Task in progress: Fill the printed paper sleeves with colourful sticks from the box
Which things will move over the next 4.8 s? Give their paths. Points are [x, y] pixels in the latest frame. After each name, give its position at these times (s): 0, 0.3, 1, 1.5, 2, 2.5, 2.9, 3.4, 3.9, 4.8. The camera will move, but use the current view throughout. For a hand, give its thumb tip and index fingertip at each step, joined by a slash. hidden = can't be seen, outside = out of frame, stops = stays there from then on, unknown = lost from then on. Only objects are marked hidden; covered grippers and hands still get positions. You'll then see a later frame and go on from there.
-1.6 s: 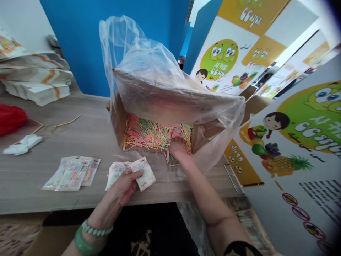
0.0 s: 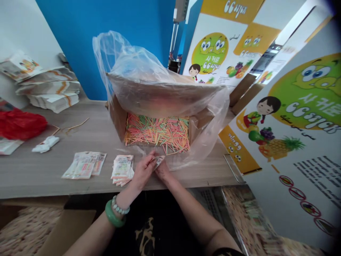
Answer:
printed paper sleeve: [158, 161] [160, 162] [139, 165] [146, 166] [144, 163] [142, 160] [138, 164] [90, 177] [84, 167] [81, 166]
printed paper sleeve: [123, 167] [123, 167] [123, 167] [123, 167] [123, 167] [123, 167] [123, 167] [123, 167] [123, 167] [133, 164]
bunch of colourful sticks: hidden hidden [151, 163] [153, 151] [147, 156] [143, 157] hidden hidden hidden hidden
left hand: [157, 162]/[160, 163] [156, 160]/[159, 160] [144, 162]/[143, 164] [149, 166]/[143, 172] unknown

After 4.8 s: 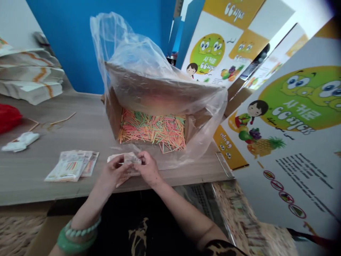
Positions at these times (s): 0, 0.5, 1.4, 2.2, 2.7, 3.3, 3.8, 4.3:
printed paper sleeve: [131, 162] [137, 163] [134, 171] [159, 156] [149, 154] [147, 164] [146, 162] [153, 166]
bunch of colourful sticks: hidden hidden hidden hidden hidden [165, 145] [153, 147] [158, 150]
left hand: [130, 162]/[128, 161] [141, 160]/[136, 160] [140, 167]/[139, 167] [155, 156]/[158, 158] [149, 156]/[151, 156] [148, 165]/[147, 170] [145, 164]/[143, 169] [151, 168]/[153, 170]
right hand: [132, 164]/[137, 159] [177, 143]/[180, 140] [174, 132]/[173, 133] [149, 157]/[149, 158] [166, 145]/[164, 146] [162, 141]/[161, 140] [150, 148]/[150, 144] [156, 145]/[156, 146]

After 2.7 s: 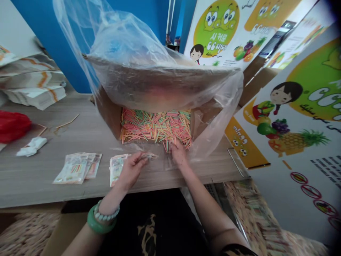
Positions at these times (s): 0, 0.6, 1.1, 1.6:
printed paper sleeve: [149, 156] [148, 166] [148, 164] [155, 168]
bunch of colourful sticks: hidden [169, 142] [155, 146] [160, 149]
left hand: [150, 158]/[152, 157] [149, 167]/[148, 172] [146, 166]/[144, 171] [153, 170]/[155, 172]
right hand: [170, 143]/[168, 144] [166, 138]/[164, 138] [152, 148]/[152, 143] [158, 144]/[159, 145]

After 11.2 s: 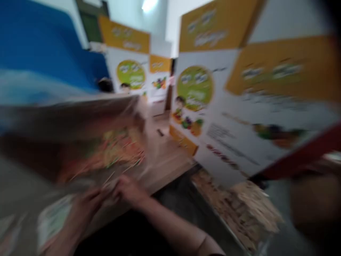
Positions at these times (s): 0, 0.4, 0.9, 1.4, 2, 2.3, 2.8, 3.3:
printed paper sleeve: [108, 191] [92, 195] [89, 202] [91, 196] [93, 178] [100, 174] [66, 212] outside
bunch of colourful sticks: hidden [114, 189] [79, 183] [82, 191] [93, 172] hidden hidden hidden
left hand: [125, 181]/[123, 188] [95, 195]/[88, 207] [93, 196]/[85, 209] [95, 192]/[93, 200] [96, 171]/[100, 170] [95, 170]/[100, 168] [68, 200]/[71, 203] outside
right hand: [112, 191]/[112, 194] [107, 181]/[110, 181] [81, 168]/[83, 172] [82, 183]/[82, 189] [98, 167]/[96, 159] [108, 172]/[109, 172] [74, 210]/[80, 210] [65, 214]/[74, 217]

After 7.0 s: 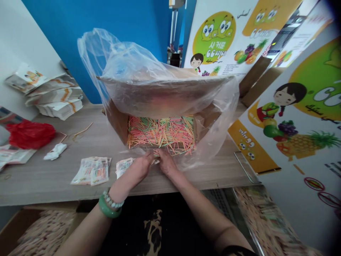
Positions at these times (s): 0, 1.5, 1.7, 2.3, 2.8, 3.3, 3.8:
printed paper sleeve: hidden [149, 156] [150, 164] [149, 167] [151, 168] stops
bunch of colourful sticks: hidden [161, 153] [161, 154] [163, 152] [156, 152] [158, 153] [154, 158]
right hand: [158, 158]/[153, 153] [157, 155]/[156, 154] [157, 155]/[156, 154] [163, 144]/[162, 144] [158, 141]/[157, 142] [159, 142]/[159, 143] [153, 148]/[154, 151]

